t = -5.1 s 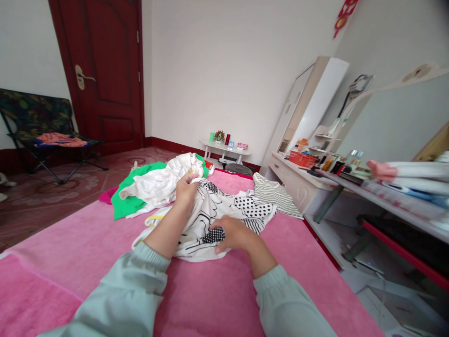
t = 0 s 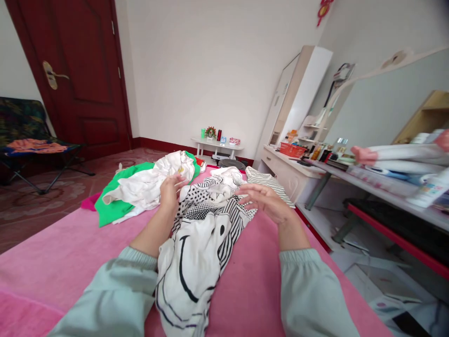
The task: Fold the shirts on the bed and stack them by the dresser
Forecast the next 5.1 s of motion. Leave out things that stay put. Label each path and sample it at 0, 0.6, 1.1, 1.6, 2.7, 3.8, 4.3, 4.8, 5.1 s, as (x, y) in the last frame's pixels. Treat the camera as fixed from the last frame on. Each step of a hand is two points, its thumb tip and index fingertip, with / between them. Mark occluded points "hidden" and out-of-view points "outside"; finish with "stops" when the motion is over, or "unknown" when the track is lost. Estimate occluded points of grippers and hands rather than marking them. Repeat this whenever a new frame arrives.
black-and-white patterned smiley shirt: (203, 234) (213, 231) (221, 222) (222, 224) (222, 225) (225, 221) (225, 247) (229, 238) (231, 234)
left hand: (181, 179)/(182, 177) (185, 183)/(186, 180) (185, 196)/(186, 191) (190, 200)/(192, 198) (190, 202)/(193, 199) (176, 226)/(186, 229) (152, 275)/(165, 281) (225, 217)/(229, 208) (229, 213)/(228, 204)
right hand: (249, 197)/(243, 191) (267, 197)/(270, 194) (239, 201)/(236, 197) (224, 214)/(219, 212) (225, 215)/(220, 213) (285, 230)/(281, 230) (310, 294)/(298, 294) unknown

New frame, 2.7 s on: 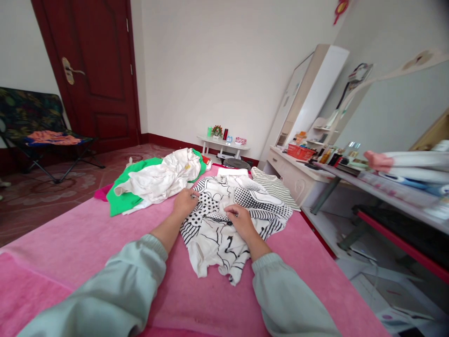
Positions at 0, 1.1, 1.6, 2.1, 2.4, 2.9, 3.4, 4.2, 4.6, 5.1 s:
black-and-white patterned smiley shirt: (226, 223) (230, 218) (230, 244) (233, 235) (234, 232) (224, 230) (226, 234) (224, 231) (227, 234) (237, 235)
left hand: (196, 198)/(199, 196) (183, 221)/(192, 224) (160, 265)/(172, 271) (230, 215)/(234, 206) (233, 211)/(232, 202) (225, 206)/(229, 200) (225, 206)/(228, 200) (217, 190)/(213, 178) (218, 195)/(217, 182) (219, 198)/(219, 185)
right hand: (229, 213)/(224, 211) (291, 231)/(286, 232) (314, 297)/(301, 295) unknown

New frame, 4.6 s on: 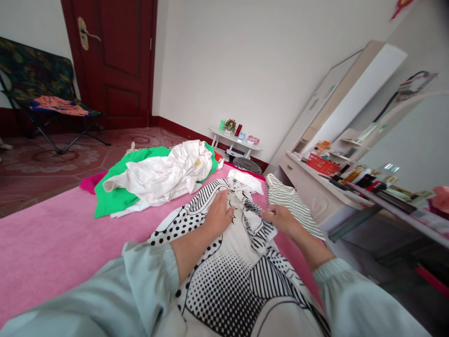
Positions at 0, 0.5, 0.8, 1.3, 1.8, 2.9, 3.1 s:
black-and-white patterned smiley shirt: (235, 257) (242, 252) (240, 249) (239, 250) (231, 249) (231, 253) (232, 253)
left hand: (232, 207)/(232, 190) (232, 210)/(234, 194) (232, 212)/(234, 196) (233, 213)/(236, 198) (218, 195)/(211, 182) (230, 204)/(223, 203) (232, 190)/(230, 191)
right hand: (263, 211)/(267, 217) (313, 222)/(314, 221) (283, 204)/(288, 195) (266, 199)/(272, 192) (241, 212)/(242, 205) (247, 208)/(244, 203) (255, 206)/(250, 204)

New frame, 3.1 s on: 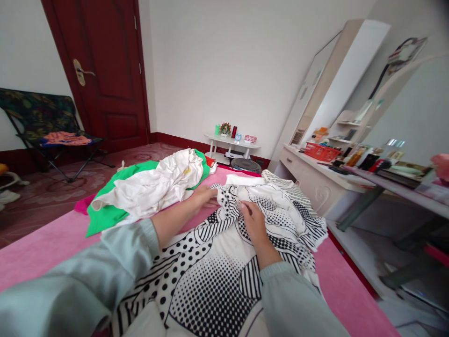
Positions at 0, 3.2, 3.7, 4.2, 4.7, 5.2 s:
black-and-white patterned smiley shirt: (224, 255) (224, 233) (241, 246) (239, 246) (239, 247) (232, 248)
left hand: (219, 191)/(218, 193) (226, 200)/(224, 194) stops

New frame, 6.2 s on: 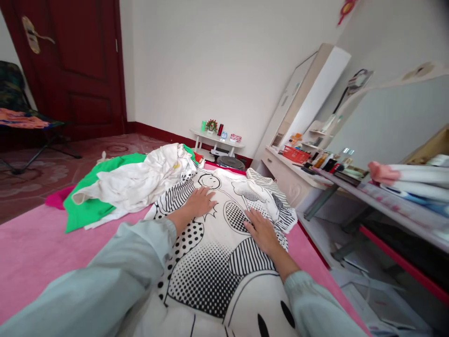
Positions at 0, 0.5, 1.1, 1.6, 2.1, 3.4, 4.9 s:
black-and-white patterned smiley shirt: (221, 239) (216, 240) (215, 238) (216, 243) (217, 245) (216, 256) (220, 242)
left hand: (216, 202)/(214, 193) (190, 211)/(187, 199) (202, 189)/(198, 181) (210, 184)/(213, 180) (208, 185)/(206, 178) outside (225, 224)/(223, 209)
right hand: (246, 223)/(246, 212) (247, 223)/(246, 213) (247, 222)/(247, 213) (247, 222)/(247, 213) (247, 222)/(246, 213) (248, 221)/(247, 214) (268, 212)/(269, 201)

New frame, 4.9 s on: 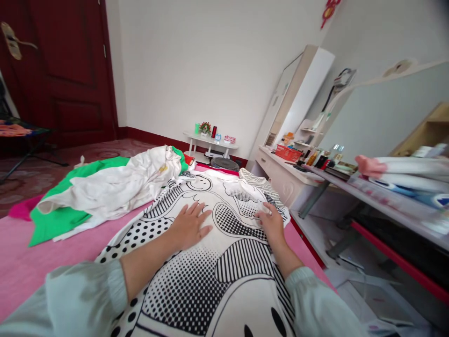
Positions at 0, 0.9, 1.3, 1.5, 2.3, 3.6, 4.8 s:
left hand: (213, 226)/(212, 211) (213, 223)/(212, 209) (213, 223)/(212, 210) (213, 224)/(211, 210) (211, 226)/(212, 211) (206, 223)/(209, 211) (198, 162)/(195, 162)
right hand: (259, 211)/(260, 200) (247, 184)/(246, 182) (236, 193)/(240, 188) (246, 197)/(245, 196) (285, 252)/(282, 249) (210, 207)/(210, 202) (213, 208)/(212, 203)

